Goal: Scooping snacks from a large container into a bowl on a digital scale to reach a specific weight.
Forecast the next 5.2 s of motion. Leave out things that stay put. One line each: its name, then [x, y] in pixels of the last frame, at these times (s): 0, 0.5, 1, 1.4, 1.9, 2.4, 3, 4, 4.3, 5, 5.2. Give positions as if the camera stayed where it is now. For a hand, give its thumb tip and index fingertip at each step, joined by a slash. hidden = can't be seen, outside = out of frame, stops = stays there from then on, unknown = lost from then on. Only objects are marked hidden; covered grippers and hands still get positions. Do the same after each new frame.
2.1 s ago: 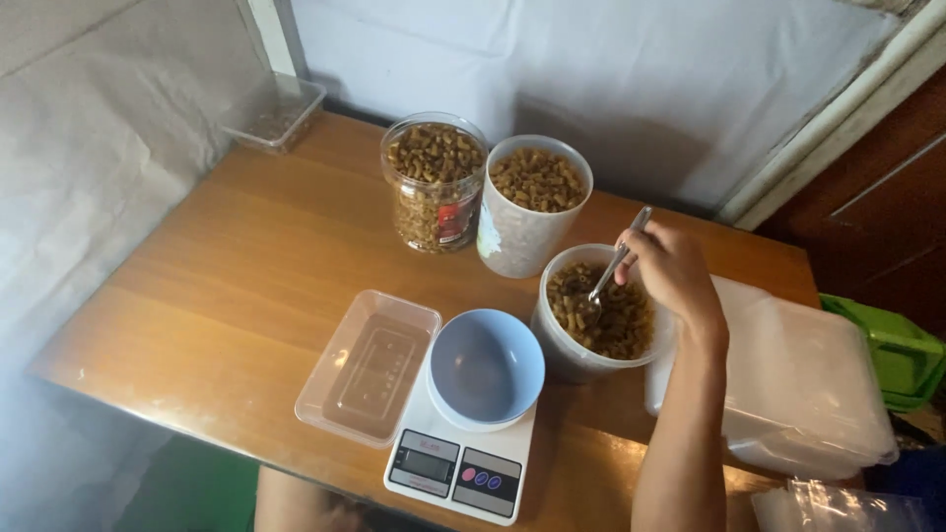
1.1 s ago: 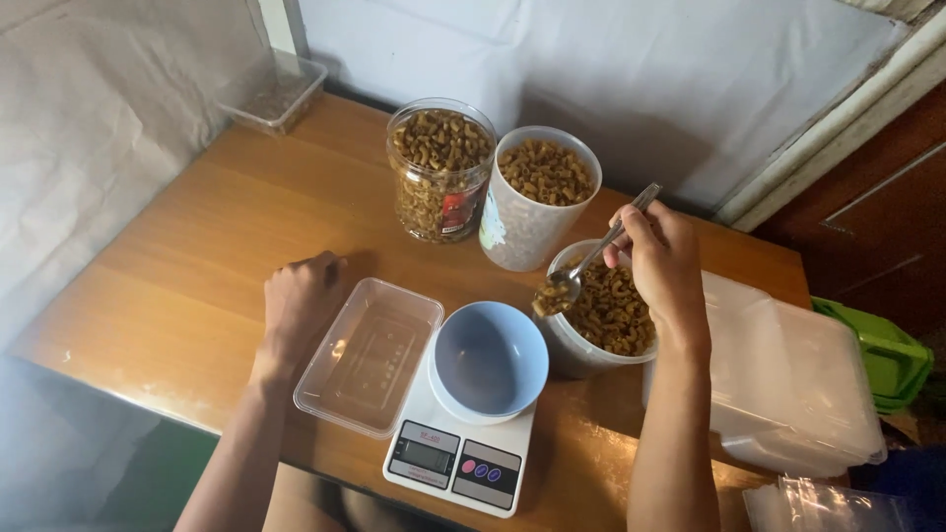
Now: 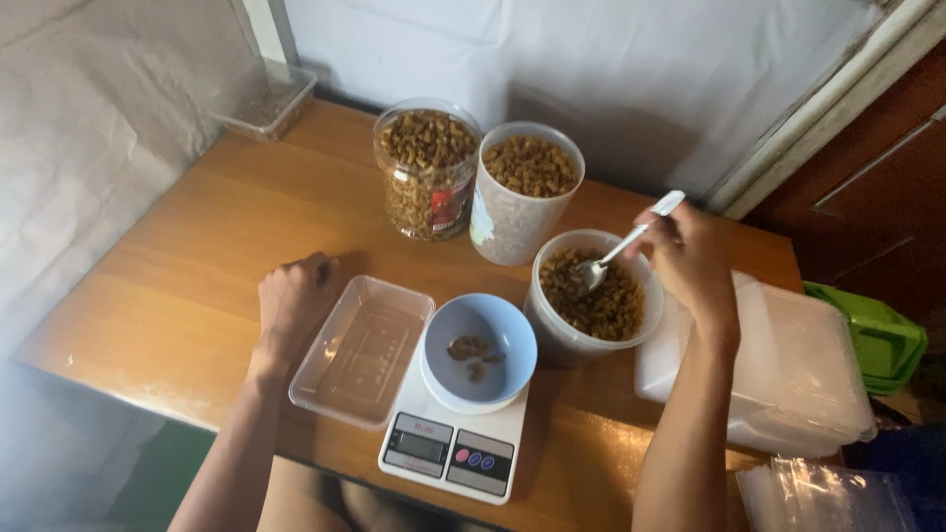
metal spoon: [625, 244] [619, 248] [611, 242] [573, 248] [561, 255] [616, 233] [605, 249] [590, 248] [568, 253] stops
right hand: [652, 220]/[639, 223] [650, 216]/[632, 227] [641, 206]/[626, 220] [598, 212]/[584, 226] [588, 216]/[571, 233] [649, 201]/[637, 209] [623, 225]/[607, 240] [618, 205]/[601, 223] [593, 212]/[579, 231] stops

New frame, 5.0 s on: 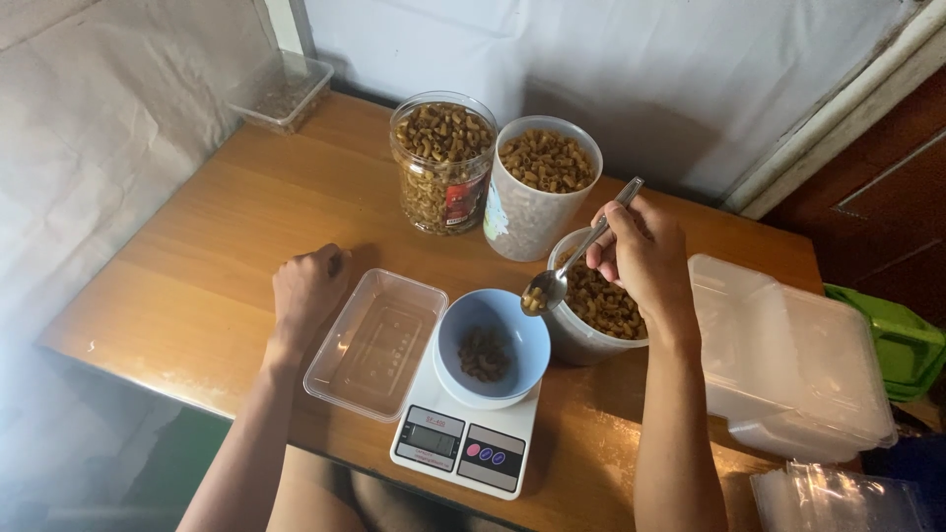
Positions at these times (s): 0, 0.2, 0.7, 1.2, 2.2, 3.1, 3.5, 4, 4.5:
metal spoon: [585, 245] [582, 248] [583, 247] [660, 224] [650, 241] [575, 253] [573, 252] [583, 241] [627, 250]
right hand: [610, 209]/[594, 226] [606, 210]/[591, 228] [607, 210]/[590, 226] [695, 190]/[688, 202] [680, 214]/[663, 228] [598, 214]/[588, 232] [596, 215]/[584, 233] [611, 207]/[596, 222] [640, 228]/[626, 244]

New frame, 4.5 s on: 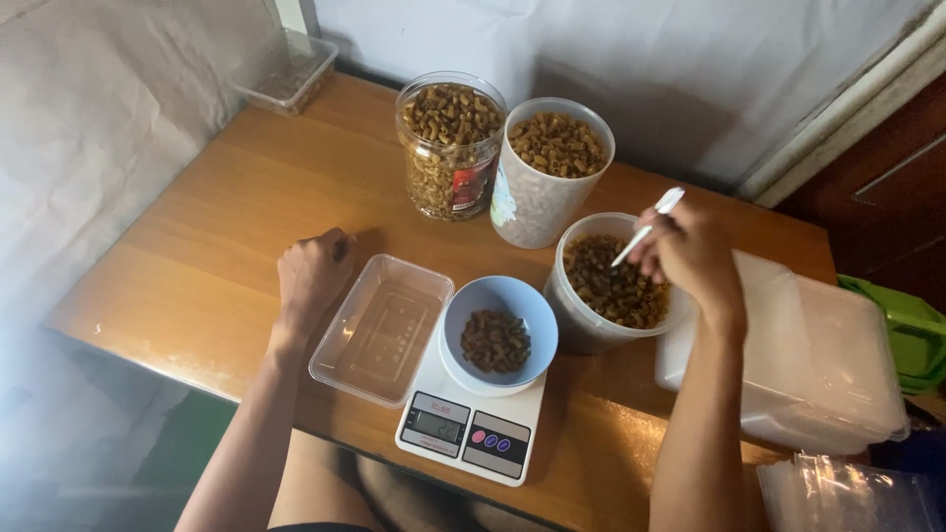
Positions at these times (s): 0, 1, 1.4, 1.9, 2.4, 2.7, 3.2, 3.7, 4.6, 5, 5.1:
metal spoon: [640, 236] [664, 231] [607, 233] [596, 236] [592, 233] [605, 226] [677, 214] [626, 243] [681, 234] [611, 227] [636, 214]
right hand: [654, 214]/[639, 231] [706, 197]/[682, 213] [638, 190]/[621, 211] [627, 195]/[608, 215] [621, 193]/[603, 214] [639, 185]/[617, 207] [721, 182]/[699, 201] [636, 221]/[623, 237] [724, 200]/[699, 217] [645, 189]/[623, 210] [674, 184]/[649, 201]

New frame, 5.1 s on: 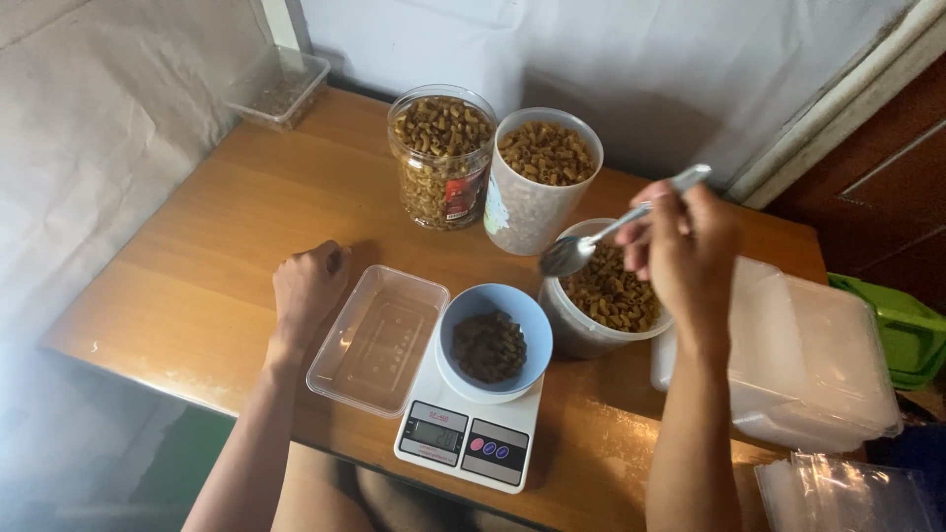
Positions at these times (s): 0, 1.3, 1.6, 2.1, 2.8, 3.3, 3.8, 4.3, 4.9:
metal spoon: [624, 220] [658, 240] [635, 234] [659, 213] [640, 242] [663, 238] [640, 235] [605, 243] [599, 245]
right hand: [660, 191]/[637, 207] [690, 210]/[669, 228] [669, 196]/[649, 217] [692, 188]/[670, 205] [658, 213]/[639, 235] [695, 207]/[671, 225] [673, 196]/[650, 218] [633, 203]/[612, 225] [627, 205]/[605, 226]

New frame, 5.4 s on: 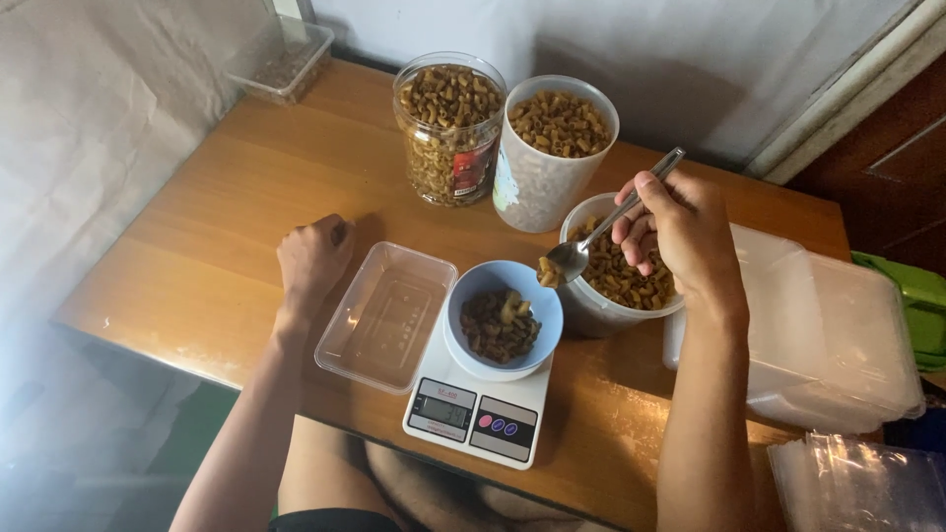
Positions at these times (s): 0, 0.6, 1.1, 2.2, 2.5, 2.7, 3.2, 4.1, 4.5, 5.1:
metal spoon: [612, 217] [606, 222] [603, 222] [641, 201] [691, 206] [659, 212] [665, 215] [616, 214] [671, 188] [636, 218]
left hand: [350, 230]/[342, 236] [350, 231]/[341, 238] [347, 231]/[338, 240] [348, 229]/[339, 240] [344, 228]/[335, 249] [348, 230]/[339, 240] [347, 231]/[338, 239] [348, 232]/[339, 239] [341, 230]/[329, 251] [348, 231]/[339, 241]
right hand: [643, 175]/[619, 199] [637, 176]/[613, 201] [635, 178]/[609, 202] [681, 162]/[654, 186] [735, 177]/[704, 200] [696, 179]/[669, 201] [701, 180]/[674, 202] [650, 170]/[624, 195] [718, 154]/[688, 178] [655, 193]/[631, 215]

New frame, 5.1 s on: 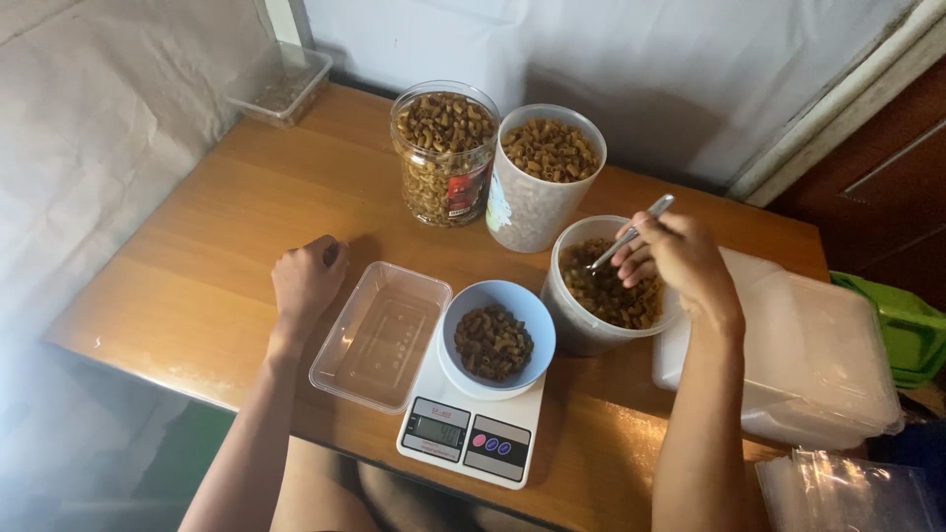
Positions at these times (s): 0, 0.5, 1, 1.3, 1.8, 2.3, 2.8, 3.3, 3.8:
metal spoon: [624, 239] [657, 234] [625, 233] [587, 242] [582, 242] [646, 215] [630, 237] [641, 238] [666, 235]
right hand: [641, 215]/[619, 237] [694, 203]/[667, 222] [660, 193]/[633, 219] [616, 202]/[596, 225] [610, 200]/[588, 226] [681, 188]/[651, 207] [643, 215]/[627, 233] [659, 212]/[636, 234] [698, 202]/[675, 225]

